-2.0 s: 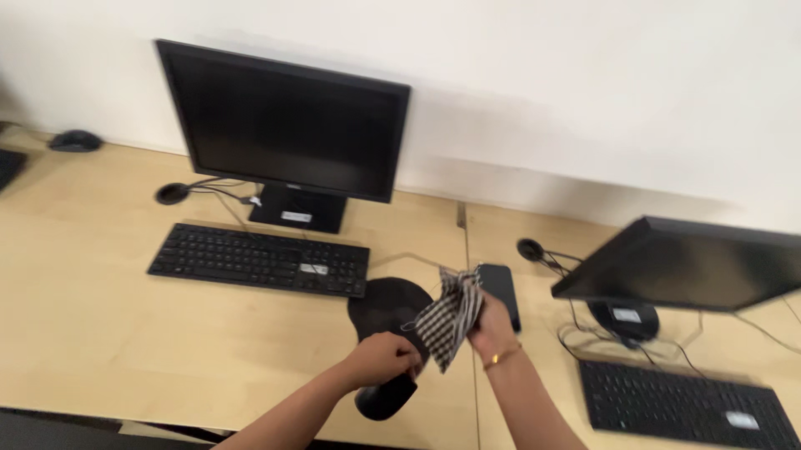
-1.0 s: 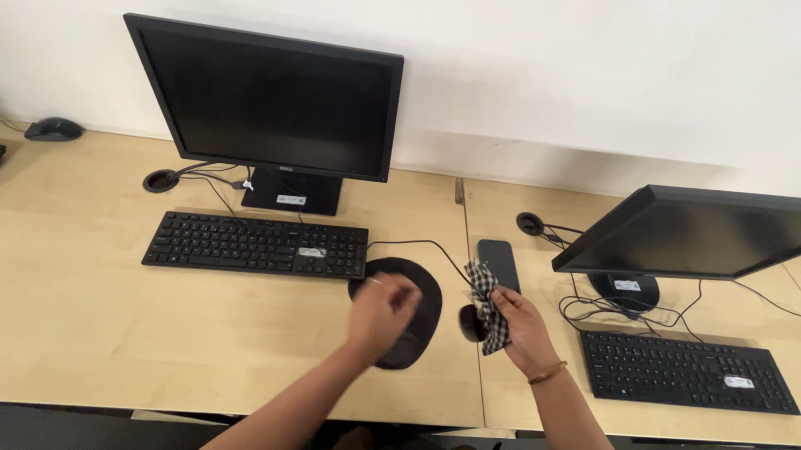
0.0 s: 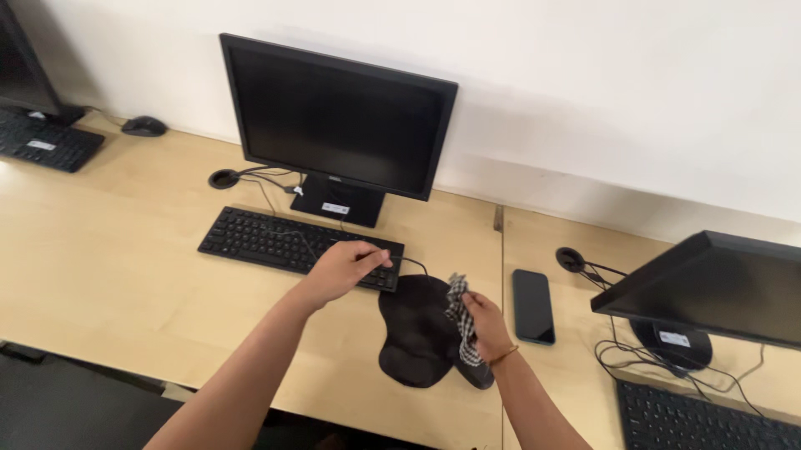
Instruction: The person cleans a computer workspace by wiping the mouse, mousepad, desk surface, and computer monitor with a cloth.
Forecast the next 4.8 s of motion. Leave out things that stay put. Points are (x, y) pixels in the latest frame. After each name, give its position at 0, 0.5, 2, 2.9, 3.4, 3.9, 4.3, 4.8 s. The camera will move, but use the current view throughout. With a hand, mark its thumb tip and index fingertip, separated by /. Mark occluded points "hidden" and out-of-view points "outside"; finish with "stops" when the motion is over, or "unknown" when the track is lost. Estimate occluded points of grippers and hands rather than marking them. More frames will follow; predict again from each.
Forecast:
black and white checkered cloth: (462, 320) (400, 268) (427, 264) (446, 331) (492, 322) (469, 283) (435, 344) (469, 358)
black wired mouse: (473, 369) (451, 357) (451, 357) (445, 364) (474, 325) (458, 278) (430, 301) (430, 295)
left hand: (386, 255)/(385, 267) (389, 269)/(391, 259) (412, 259)/(411, 261) (399, 236)/(400, 241) (403, 233)/(400, 236) (367, 218)/(364, 222) (343, 264)/(341, 266) (355, 306)/(348, 309)
right hand: (466, 296)/(457, 294) (415, 272)/(411, 256) (437, 266)/(433, 244) (449, 324)/(455, 318) (499, 310)/(502, 299) (475, 268)/(480, 261) (447, 348)/(440, 331) (481, 350)/(477, 334)

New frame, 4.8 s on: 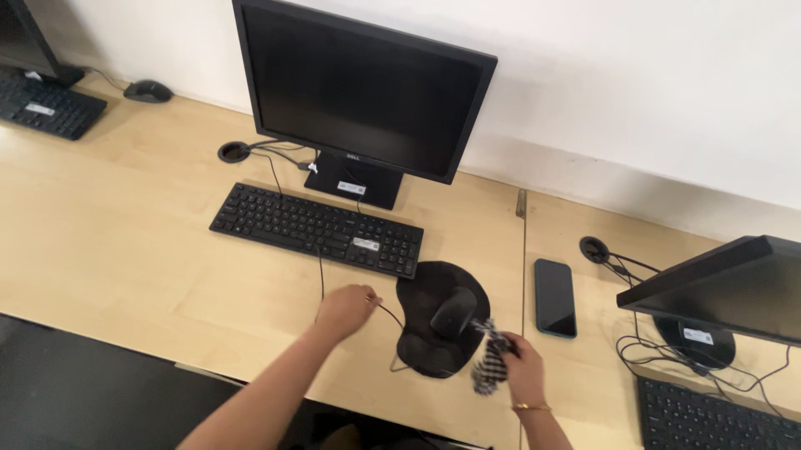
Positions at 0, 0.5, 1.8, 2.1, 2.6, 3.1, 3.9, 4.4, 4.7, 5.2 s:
black and white checkered cloth: (491, 360) (567, 449) (480, 321) (493, 314) (362, 315) (262, 306) (422, 358) (432, 341) (470, 374) (416, 356)
black mousepad with wrist rest: (439, 318) (449, 320) (447, 295) (447, 295) (447, 295) (447, 295) (447, 295) (447, 295) (474, 297) (482, 276)
left hand: (379, 300)/(371, 301) (432, 341)/(415, 296) (335, 329)/(317, 340) (320, 222)/(309, 227) (290, 218)/(291, 208) (244, 255)/(259, 233) (228, 270)/(228, 247) (231, 265)/(230, 241) stops
right hand: (504, 353)/(501, 336) (581, 437)/(580, 417) (488, 316)/(491, 304) (497, 309)/(510, 295) (350, 325)/(366, 300) (223, 326)/(241, 293) (387, 358)/(421, 341) (399, 345)/(429, 326) (436, 365)/(472, 356) (387, 357)/(411, 331)

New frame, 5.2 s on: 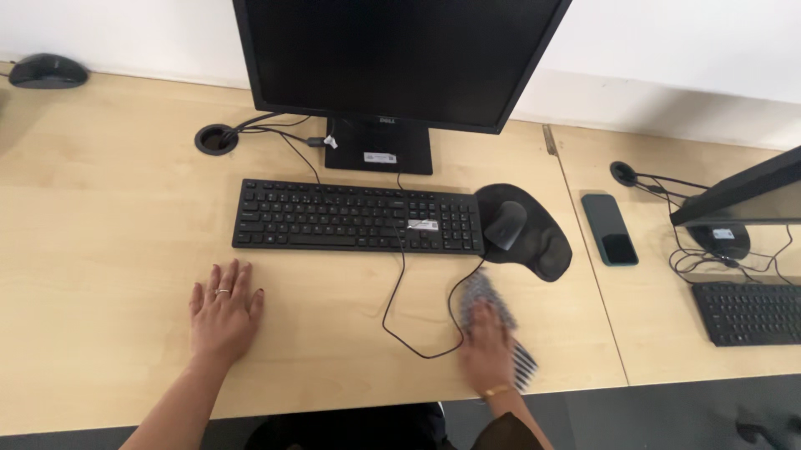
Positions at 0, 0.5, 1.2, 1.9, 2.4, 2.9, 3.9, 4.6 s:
black and white checkered cloth: (493, 325) (529, 306) (482, 327) (416, 363) (401, 286) (430, 293) (354, 282) (382, 324)
left hand: (260, 293)/(245, 263) (261, 295)/(244, 266) (258, 301)/(242, 271) (264, 299)/(247, 270) (263, 299)/(248, 271) (265, 298)/(252, 270) (216, 292)/(209, 266) (219, 290)/(214, 264)
right hand: (462, 335)/(478, 302) (503, 325)/(500, 312) (463, 343)/(471, 322) (391, 400)/(394, 358) (371, 302)/(379, 271) (394, 298)/(407, 264) (334, 314)/(338, 280) (362, 359)/(365, 321)

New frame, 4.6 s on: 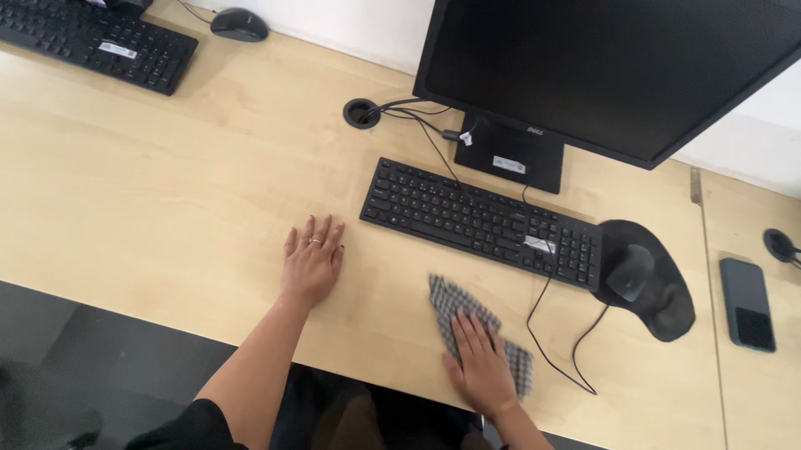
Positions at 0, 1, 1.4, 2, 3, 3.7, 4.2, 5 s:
black and white checkered cloth: (476, 330) (755, 363) (537, 204) (328, 274) (341, 209) (524, 350) (567, 379) (532, 377)
left hand: (339, 249)/(340, 223) (326, 312)/(323, 296) (307, 314)/(301, 295) (238, 253)/(242, 224) (242, 241)/(243, 214) (312, 248)/(309, 220) (328, 252)/(324, 226) (332, 251)/(329, 229)
right hand: (447, 357)/(458, 321) (699, 307)/(694, 300) (559, 215)/(540, 214) (309, 313)/(308, 271) (312, 230)/(323, 197) (493, 337)/(524, 322) (536, 371)/(557, 352) (518, 396)/(514, 367)

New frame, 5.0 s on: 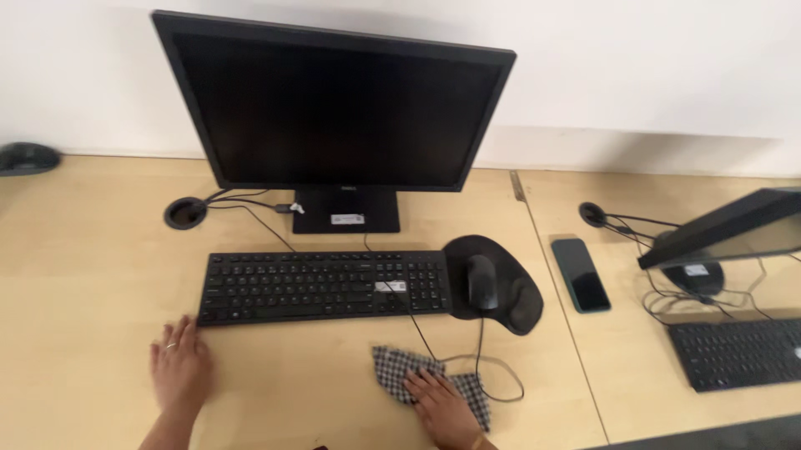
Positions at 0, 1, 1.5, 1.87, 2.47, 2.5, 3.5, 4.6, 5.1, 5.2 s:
black and white checkered cloth: (425, 382) (407, 375) (485, 348) (488, 245) (446, 310) (447, 314) (478, 217) (379, 307) (318, 322) (356, 321)
black keyboard: (325, 286) (325, 286) (325, 286) (325, 286) (326, 314) (325, 319) (311, 335) (313, 343) stops
left hand: (198, 341)/(191, 320) (254, 277)/(239, 258) (335, 277)/(334, 277) (296, 250)/(297, 245) (220, 286)/(213, 299) (218, 290)/(210, 302) (212, 311)/(202, 316) (205, 321)/(203, 309) (216, 320)/(217, 303) (217, 319)/(219, 298)
right hand: (418, 406)/(409, 380) (420, 356)/(431, 356) (490, 331)/(495, 332) (485, 233)/(494, 212) (455, 291)/(461, 309) (455, 294)/(461, 313) (478, 228)/(514, 198) (352, 328)/(374, 296) (283, 362)/(296, 317) (328, 344)/(354, 302)

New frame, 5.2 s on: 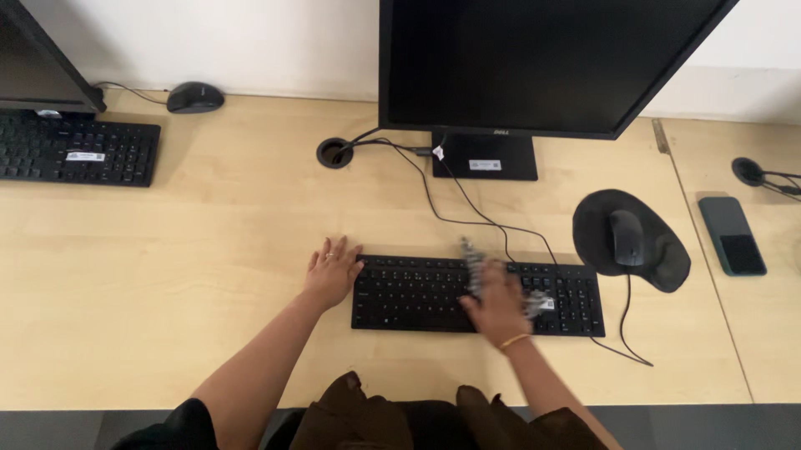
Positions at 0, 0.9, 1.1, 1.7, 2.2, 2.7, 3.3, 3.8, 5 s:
black and white checkered cloth: (493, 281) (520, 282) (522, 316) (532, 296) (560, 287) (638, 288) (539, 273) (455, 285) (488, 293)
left hand: (361, 264)/(359, 245) (356, 267)/(355, 247) (355, 266)/(356, 247) (351, 266)/(351, 248) (346, 267)/(345, 250) (350, 266)/(348, 248) (348, 271)/(345, 253) (362, 282)/(361, 261) (355, 283)/(360, 258)
right hand: (465, 300)/(490, 263) (495, 299)/(517, 271) (507, 342)/(526, 311) (520, 323)/(544, 293) (556, 288)/(584, 271) (655, 283)/(640, 287) (540, 295)/(546, 280) (423, 309)/(424, 279) (513, 294)/(509, 272)

